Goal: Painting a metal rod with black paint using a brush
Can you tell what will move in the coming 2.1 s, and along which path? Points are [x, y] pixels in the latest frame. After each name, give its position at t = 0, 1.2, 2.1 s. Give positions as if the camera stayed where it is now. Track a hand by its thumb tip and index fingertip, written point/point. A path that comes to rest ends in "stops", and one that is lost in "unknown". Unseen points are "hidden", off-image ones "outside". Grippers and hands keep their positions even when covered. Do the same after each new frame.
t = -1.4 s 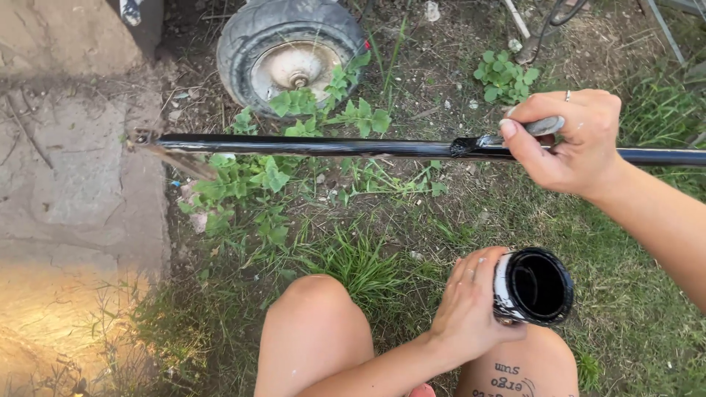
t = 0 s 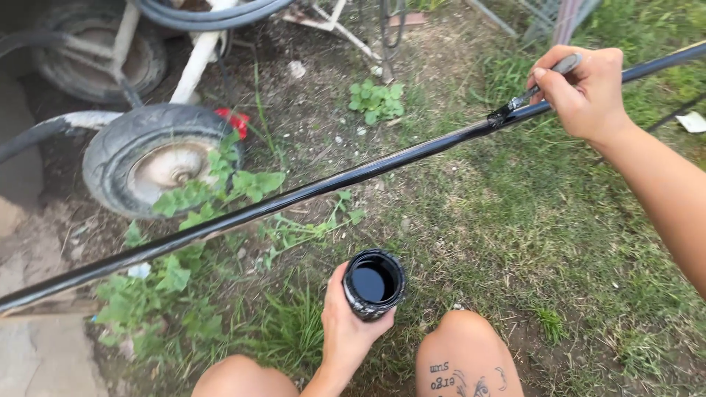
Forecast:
jar of black paint: [373, 283] [341, 280] [251, 293]
paintbrush with gray handle: [529, 95] [501, 175] hidden
left hand: [392, 310]/[347, 263] [363, 313]/[309, 258] [280, 319]/[212, 276]
right hand: [540, 70]/[531, 84] [499, 204]/[486, 210] [319, 269]/[308, 254]

